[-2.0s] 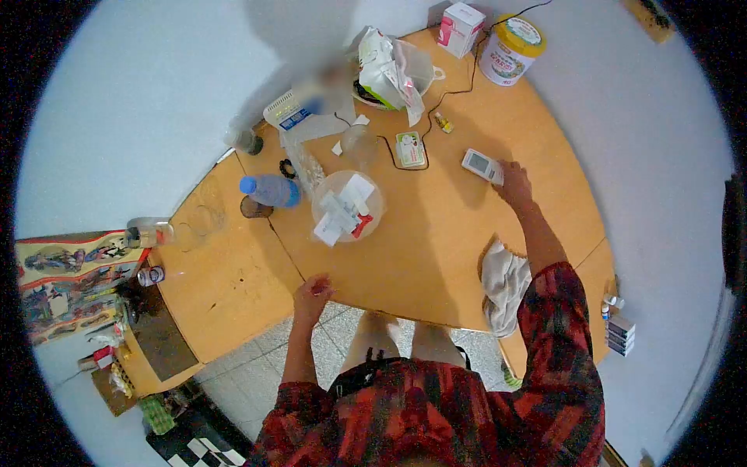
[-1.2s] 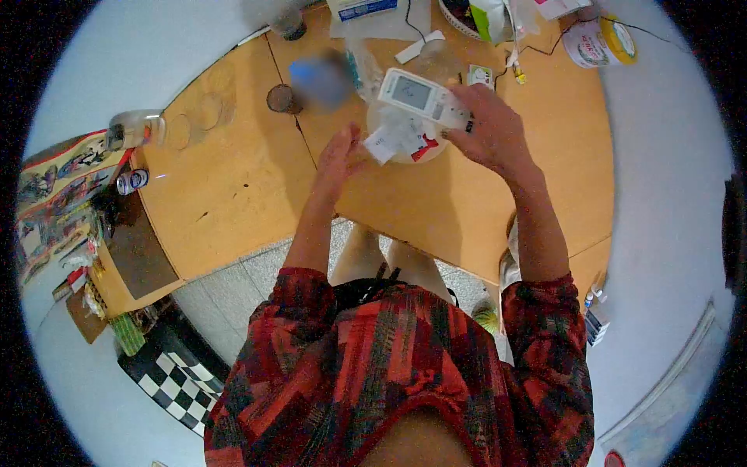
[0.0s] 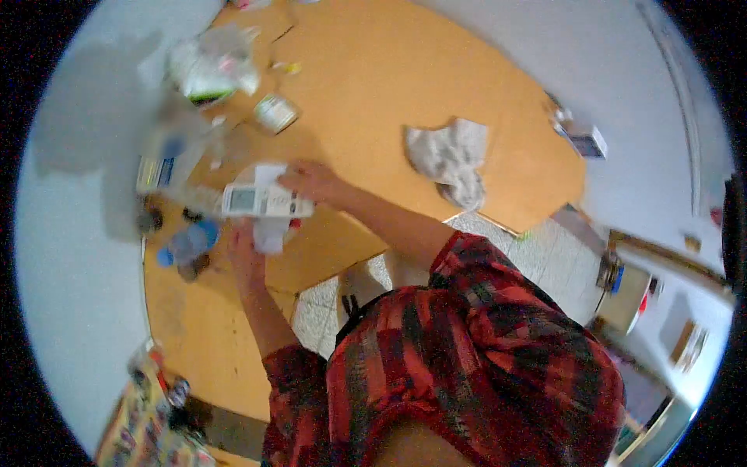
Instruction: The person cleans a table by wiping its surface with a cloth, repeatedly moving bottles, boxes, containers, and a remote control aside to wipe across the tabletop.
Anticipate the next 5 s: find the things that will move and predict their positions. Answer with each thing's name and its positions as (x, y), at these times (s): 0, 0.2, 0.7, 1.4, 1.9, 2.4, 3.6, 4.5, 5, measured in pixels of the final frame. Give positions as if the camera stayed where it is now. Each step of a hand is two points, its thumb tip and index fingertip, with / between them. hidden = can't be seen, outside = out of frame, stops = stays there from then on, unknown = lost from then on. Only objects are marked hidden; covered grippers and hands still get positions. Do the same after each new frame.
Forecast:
white remote control: (267, 201) (315, 187) (534, 131) (558, 147) (562, 146) (562, 146) (568, 130) (574, 148) (574, 148)
round plastic container of packets: (268, 216) (309, 190) (524, 139) (547, 149) (549, 150) (564, 149) stops
light grey wiping cloth: (451, 160) (451, 160) (451, 160) (451, 160) (451, 160) (451, 160) (451, 160) (487, 109) (396, 15)
left hand: (246, 221)/(252, 213) (280, 203)/(282, 193) (529, 125)/(518, 117) (561, 149)/(533, 131) (438, 159)/(429, 153) (361, 169)/(356, 162) (469, 141)/(465, 133) (373, 100)/(364, 85) (371, 101)/(360, 85)
right hand: (282, 182)/(287, 180) (337, 164)/(337, 162) (554, 134)/(544, 136) (572, 156)/(560, 154) (587, 169)/(583, 165) (548, 154)/(556, 145) (572, 144)/(581, 128) (485, 99)/(504, 88) (382, 8)/outside

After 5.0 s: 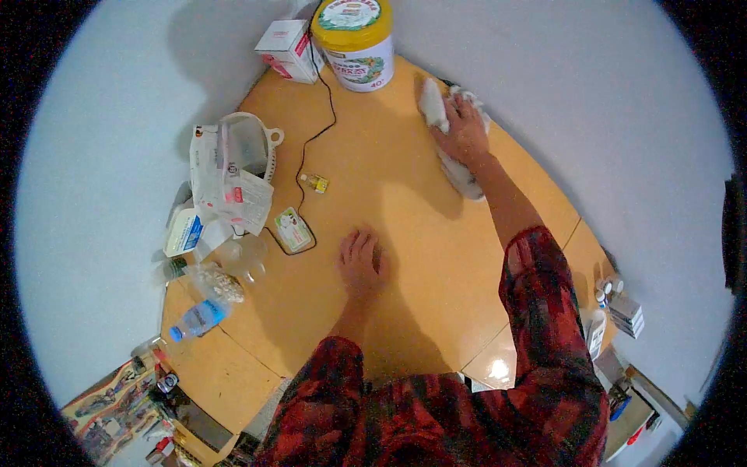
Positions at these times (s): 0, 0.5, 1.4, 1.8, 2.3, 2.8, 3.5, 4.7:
light grey wiping cloth: (455, 134) (376, 184) (452, 183) (413, 285) (414, 284) (334, 325) (453, 263) (456, 270)
clear plastic cup: (244, 257) (244, 257) (244, 257) (244, 257) (244, 257) (244, 257) (247, 265) (374, 132)
left hand: (381, 255)/(374, 235) (381, 257)/(371, 239) (365, 256)/(361, 246) (302, 260)/(287, 249) (343, 232)/(322, 213) (263, 298)/(235, 293) (259, 279)/(262, 286) (386, 160)/(368, 154)
right hand: (436, 127)/(451, 98) (353, 204)/(348, 172) (427, 167)/(448, 142) (399, 296)/(397, 270) (398, 292)/(399, 267) (315, 347)/(303, 322) (438, 254)/(457, 233) (445, 259)/(466, 238)

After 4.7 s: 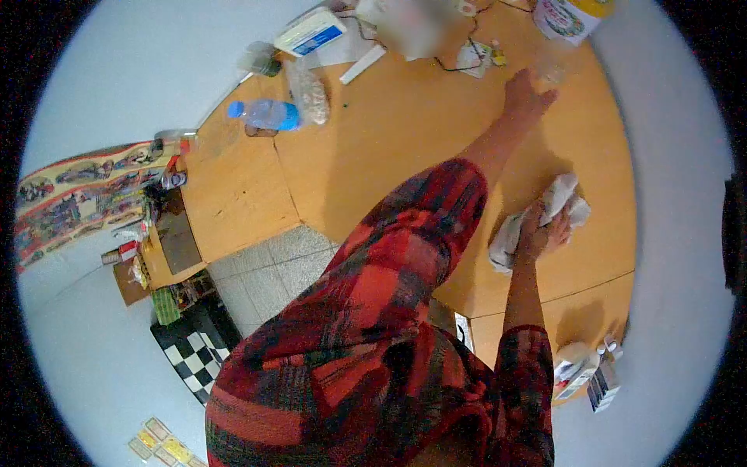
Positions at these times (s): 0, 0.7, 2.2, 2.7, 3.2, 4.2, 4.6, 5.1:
light grey wiping cloth: (537, 222) (539, 222) (450, 199) (411, 188) (467, 184) (493, 179) (504, 176) (465, 179)
water bottle with blue cap: (265, 114) (265, 114) (265, 114) (262, 112) (340, 103) (654, 203) (631, 327) (621, 349)
clear bag of nuts: (308, 93) (311, 93) (480, 64) stops
left hand: (549, 92)/(536, 77) (311, 101)/(294, 102) (268, 127)/(237, 121) (276, 115)/(257, 106) (354, 118)/(339, 83) (656, 222)/(665, 198) (628, 340)/(638, 328) (596, 345)/(610, 327)
right hand: (539, 205)/(563, 202) (542, 204)/(564, 205) (425, 190)/(451, 168) (393, 179)/(411, 158) (457, 171)/(482, 161) (456, 197)/(485, 189) (458, 234)/(487, 221) (454, 167)/(481, 158)

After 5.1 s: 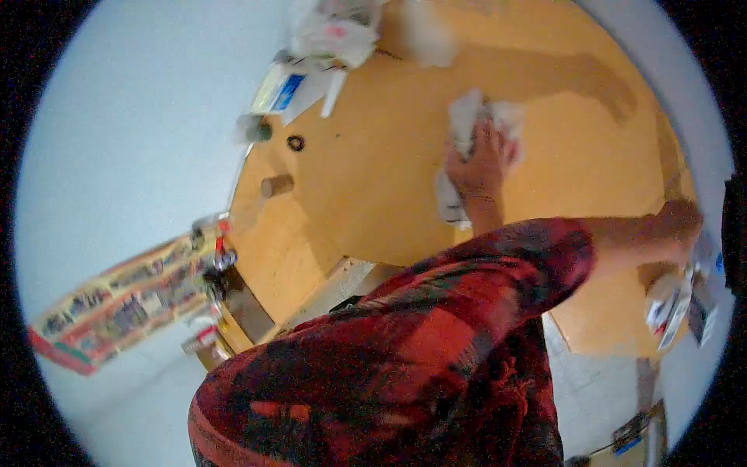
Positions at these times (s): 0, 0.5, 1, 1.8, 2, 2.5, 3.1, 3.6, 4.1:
light grey wiping cloth: (476, 149) (475, 171) (492, 140) stops
small brown cup: (277, 186) (277, 186) (275, 198) (301, 215) (316, 225) (601, 248) (660, 271) stops
pair of clear glass cups: (248, 215) (248, 215) (248, 215) (250, 220) (254, 213) (374, 198) (678, 181) (673, 170) (690, 188)
left hand: (679, 262)/(684, 235) (314, 242)/(313, 233) (248, 239)/(235, 241) (247, 223)/(246, 227) (250, 218)/(247, 222) (363, 211)/(349, 207) (677, 180)/(667, 166) (676, 164)/(669, 143) (688, 206)/(676, 175)
right hand: (458, 143)/(480, 121) (461, 155)/(484, 134) (260, 222)/(238, 197) (292, 230)/(284, 220) (308, 248)/(300, 236) (597, 253)/(614, 242) (659, 272)/(685, 259) (656, 301)/(669, 289) (653, 298)/(667, 286)

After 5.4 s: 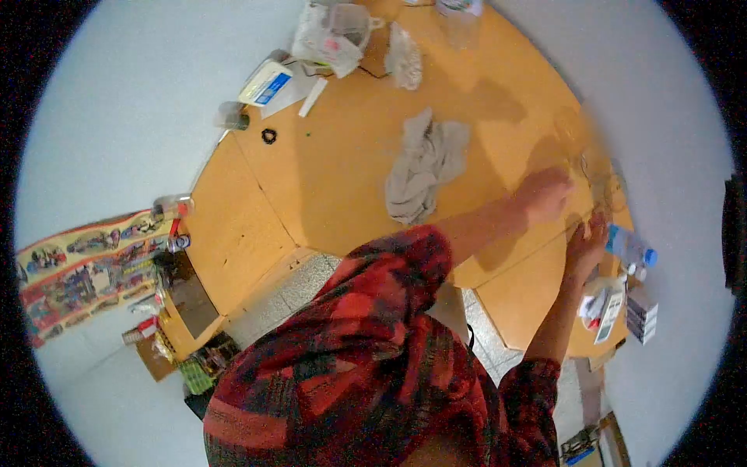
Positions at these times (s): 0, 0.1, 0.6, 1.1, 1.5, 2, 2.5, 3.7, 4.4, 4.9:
black bead bracelet: (268, 135) (268, 135) (268, 135) (268, 135) (269, 147) (294, 157) (350, 145) (304, 90) (316, 106) hidden
left hand: (562, 196)/(563, 194) (511, 225)/(507, 222) (280, 216)/(284, 212) (243, 207)/(241, 202) stops
right hand: (584, 223)/(596, 210) (553, 230)/(559, 219) (317, 216)/(311, 207) (264, 147)/(264, 138) (267, 156)/(270, 146) (292, 151)/(293, 149) (342, 137)/(350, 131) (311, 72)/(302, 67) (312, 113)/(315, 100) (274, 60)/(273, 58)

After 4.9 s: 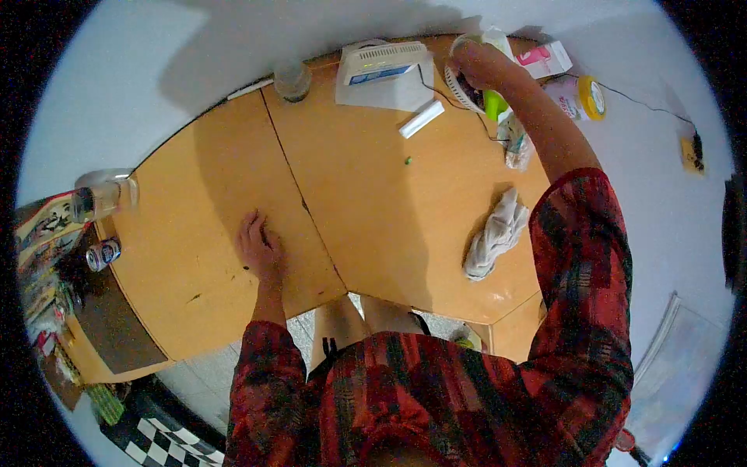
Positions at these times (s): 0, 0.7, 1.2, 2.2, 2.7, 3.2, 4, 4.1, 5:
light grey wiping cloth: (496, 233) (496, 233) (496, 233) (496, 233) (496, 233) (496, 233) (496, 233) (495, 235) (285, 192)
stack of translucent cups with dark green base: (292, 79) (292, 79) (292, 79) (487, 213) (559, 304) (560, 273) stops
left hand: (265, 230)/(261, 219) (264, 228)/(261, 219) (263, 228)/(260, 221) (266, 227)/(261, 216) (271, 225)/(260, 214) (358, 274)/(362, 266) (334, 304)/(338, 298) (329, 311)/(331, 304) (263, 258)/(249, 246)
right hand: (461, 68)/(454, 61) (463, 80)/(466, 77) (271, 113)/(311, 61) (468, 227)/(490, 187) (552, 301)/(560, 296) (554, 266)/(563, 268) (510, 253)/(536, 241) (490, 232)/(516, 220) (277, 207)/(275, 174)

